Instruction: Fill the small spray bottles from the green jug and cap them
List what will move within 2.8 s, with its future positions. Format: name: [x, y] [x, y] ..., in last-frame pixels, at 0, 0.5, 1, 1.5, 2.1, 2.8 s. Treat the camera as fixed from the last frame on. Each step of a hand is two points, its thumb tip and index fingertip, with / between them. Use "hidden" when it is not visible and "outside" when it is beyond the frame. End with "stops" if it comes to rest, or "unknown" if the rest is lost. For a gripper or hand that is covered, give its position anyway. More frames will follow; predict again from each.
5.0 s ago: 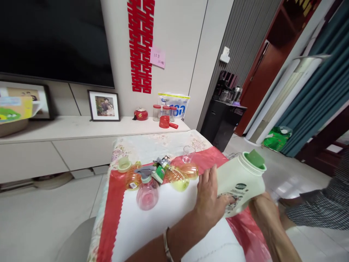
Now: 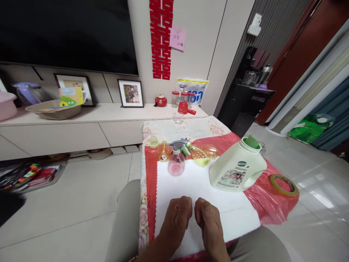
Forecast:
pink spray bottle: [176, 164] [176, 164] [176, 164] [176, 164] [176, 161] [183, 176]
grey trigger spray head: [177, 146] [177, 146] [177, 146] [177, 146] [176, 145] [195, 113]
left hand: [187, 194]/[186, 221] [184, 191]/[185, 220] [185, 192]/[184, 220] [184, 192]/[184, 218] [182, 165]/[171, 149] [187, 185]/[178, 164]
right hand: [203, 200]/[199, 221] [202, 199]/[197, 220] [201, 198]/[197, 219] [198, 196]/[195, 218] [184, 150]/[186, 147] [199, 118]/[200, 128]

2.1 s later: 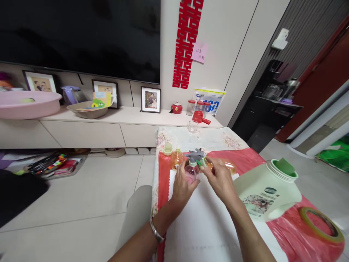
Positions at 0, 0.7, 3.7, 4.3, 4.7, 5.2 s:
green detergent jug: [266, 193] [266, 193] [309, 238] [302, 241] [301, 240] [300, 236]
pink spray bottle: [191, 173] [197, 191] [216, 207] [218, 207] stops
grey trigger spray head: [194, 158] [221, 129] [188, 178] stops
left hand: [197, 179]/[187, 161] [201, 203]/[192, 178] [221, 226]/[208, 192] [224, 227]/[210, 192] stops
right hand: [203, 165]/[204, 161] [226, 135]/[225, 145] [342, 237]/[323, 216] [336, 239]/[317, 215] [336, 239]/[318, 213] [332, 229]/[317, 211]

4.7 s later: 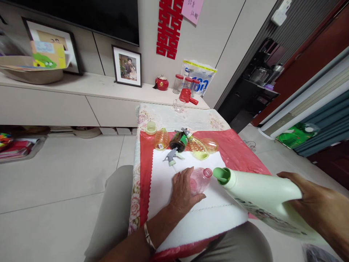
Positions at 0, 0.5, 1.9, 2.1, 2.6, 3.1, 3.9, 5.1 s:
right hand: [288, 197]/[278, 180] [287, 190]/[278, 178] [292, 188]/[281, 175] stops

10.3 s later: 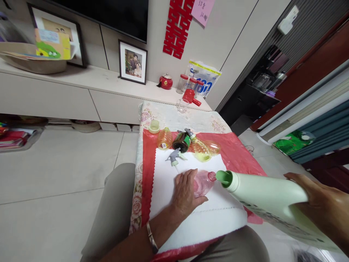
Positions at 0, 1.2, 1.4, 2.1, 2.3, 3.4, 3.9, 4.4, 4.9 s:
green detergent jug: [269, 202] [269, 203] [269, 203] [269, 203] [270, 203] [269, 203] [269, 204] [264, 202] [268, 181]
right hand: [298, 197]/[286, 180] [299, 197]/[286, 180] [298, 197]/[285, 180] [299, 198]/[284, 179] [299, 197]/[286, 180] [299, 198]/[285, 181] [300, 199]/[284, 180] [290, 195]/[278, 180] [295, 181]/[290, 173]

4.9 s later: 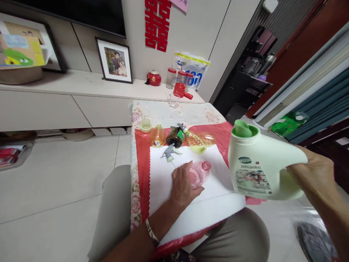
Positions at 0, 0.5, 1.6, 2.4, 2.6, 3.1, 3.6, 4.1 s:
green detergent jug: [261, 164] [244, 155] [233, 159] stops
pink spray bottle: [198, 174] [194, 173] [162, 177] [160, 180] [161, 179] [174, 180] [182, 181] [187, 182]
grey trigger spray head: [170, 152] [170, 152] [170, 152] [170, 152] [179, 145] [253, 127] [204, 151] [204, 160]
left hand: [200, 188]/[192, 163] [198, 184]/[187, 160] [168, 185]/[153, 165] [165, 184]/[149, 167] [165, 186]/[151, 168] [177, 193]/[167, 168] [183, 195]/[174, 168] [189, 197]/[179, 169]
right hand: [285, 160]/[281, 153] [259, 162]/[257, 160] [226, 187]/[231, 176] [169, 157]/[172, 157] [178, 151]/[180, 150] [247, 140]/[246, 132] [203, 161]/[202, 152] [203, 170]/[202, 161]

